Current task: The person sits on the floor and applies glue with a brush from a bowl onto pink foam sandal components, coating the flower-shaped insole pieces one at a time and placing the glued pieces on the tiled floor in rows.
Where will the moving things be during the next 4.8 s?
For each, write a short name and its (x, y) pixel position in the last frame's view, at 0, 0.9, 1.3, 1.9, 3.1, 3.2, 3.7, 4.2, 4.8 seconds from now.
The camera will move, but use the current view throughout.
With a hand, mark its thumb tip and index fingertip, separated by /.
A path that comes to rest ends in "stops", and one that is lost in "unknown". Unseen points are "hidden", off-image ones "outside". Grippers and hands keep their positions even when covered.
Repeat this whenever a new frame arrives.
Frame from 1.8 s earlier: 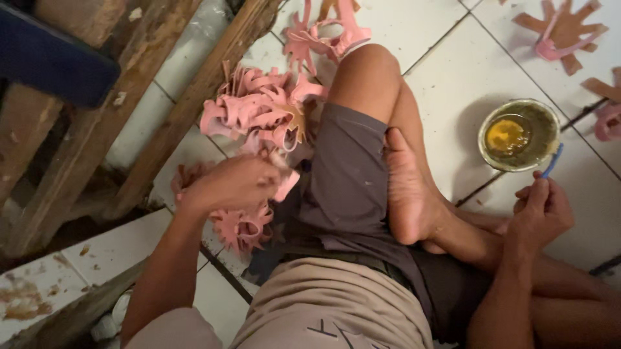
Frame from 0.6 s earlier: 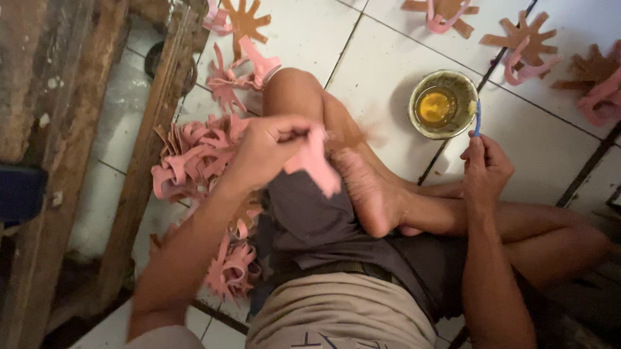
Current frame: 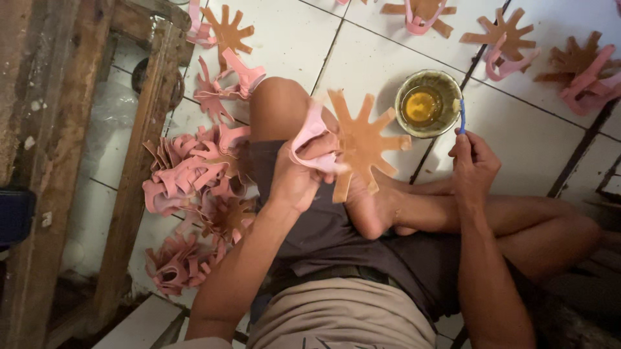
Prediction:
blue toothbrush: (462, 118) (471, 147) (445, 162) (468, 149) (441, 174) (459, 166) (432, 118) (512, 149) (442, 178)
pink and tan flower-shaped sandal piece: (347, 145) (366, 192) (378, 215) (381, 211) (389, 221) (389, 219) (369, 201) (366, 195) (386, 211)
left hand: (328, 140)/(331, 140) (365, 165)/(381, 138) (384, 193)/(414, 154) (386, 196)/(408, 172) (375, 205)/(406, 194) (373, 201)/(404, 191) (367, 197)/(381, 178) (368, 191)/(383, 173) (379, 227)/(411, 194)
right hand: (461, 136)/(458, 130) (477, 168)/(469, 153) (461, 182)/(462, 165) (480, 177)/(484, 164) (466, 194)/(468, 175) (472, 190)/(475, 171) (440, 130)/(442, 124) (516, 167)/(517, 161) (461, 194)/(465, 174)

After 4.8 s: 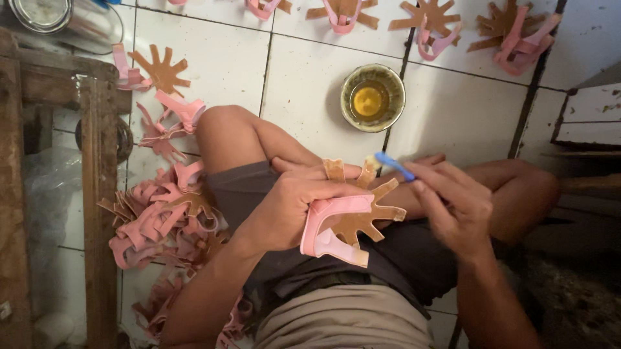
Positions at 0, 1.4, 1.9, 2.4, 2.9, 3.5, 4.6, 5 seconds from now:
blue toothbrush: (397, 168) (434, 167) (423, 175) (422, 155) (423, 177) (412, 176) (448, 151) (426, 163)
pink and tan flower-shaped sandal piece: (347, 215) (369, 216) (351, 217) (350, 214) (343, 201) (342, 202) (330, 182) (335, 182)
left hand: (345, 232)/(366, 194) (332, 206)/(360, 185) (355, 217)/(369, 180) (352, 215)/(365, 175) (356, 205)/(368, 175) (355, 205)/(369, 171) (338, 172)/(340, 137) (342, 171)/(342, 139)
right hand: (418, 179)/(416, 160) (406, 188)/(408, 192) (438, 192)/(432, 170) (445, 175)/(443, 158) (442, 192)/(439, 174) (433, 185)/(429, 164) (456, 174)/(453, 156) (438, 183)/(435, 166)

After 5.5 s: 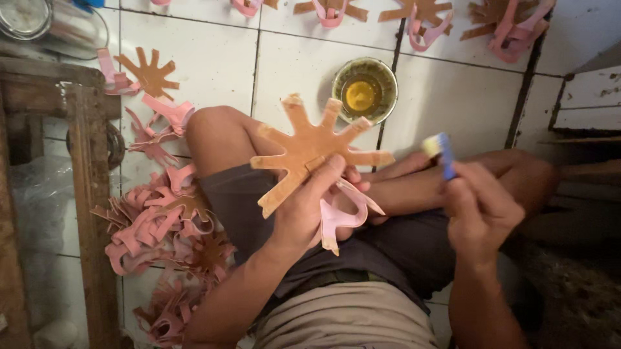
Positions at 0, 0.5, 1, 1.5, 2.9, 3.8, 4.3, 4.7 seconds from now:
blue toothbrush: (445, 160) (406, 171) (412, 130) (378, 98) (443, 132) (462, 72) (431, 13) (418, 66)
pink and tan flower-shaped sandal piece: (317, 163) (314, 165) (306, 163) (281, 159) (311, 146) (435, 36) (426, 13) (419, 11)
left hand: (335, 162)/(347, 165) (328, 155)/(344, 168) (316, 163)/(339, 167) (314, 172)/(311, 161) (351, 162)/(346, 155) (376, 165)/(384, 143) (366, 173)/(375, 164) (366, 172)/(369, 174)
right hand: (455, 176)/(451, 163) (425, 182)/(420, 167) (425, 151)/(420, 139) (390, 111)/(393, 111) (460, 153)/(460, 138) (444, 81)/(446, 87) (424, 21)/(434, 25) (409, 74)/(418, 61)

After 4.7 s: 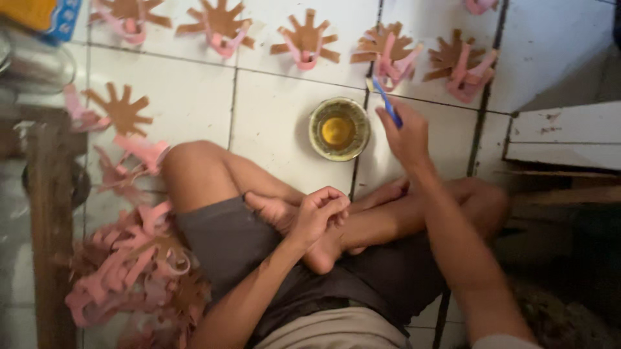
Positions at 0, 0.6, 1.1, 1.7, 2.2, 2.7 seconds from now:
blue toothbrush: (387, 103) (370, 111) (375, 107) (376, 109) stops
pink and tan flower-shaped sandal piece: hidden (128, 251) (128, 251) (146, 222) (143, 236) (215, 224)
left hand: (343, 201)/(346, 202) (234, 205)/(234, 203) (161, 249)/(160, 249) (174, 210)/(159, 204) (148, 259)/(134, 250) (208, 258)/(201, 244)
right hand: (379, 109)/(386, 98) (379, 128)/(374, 124) (383, 124)/(375, 123) (382, 123)/(376, 122) (382, 124)/(377, 127) (385, 127)/(380, 126)

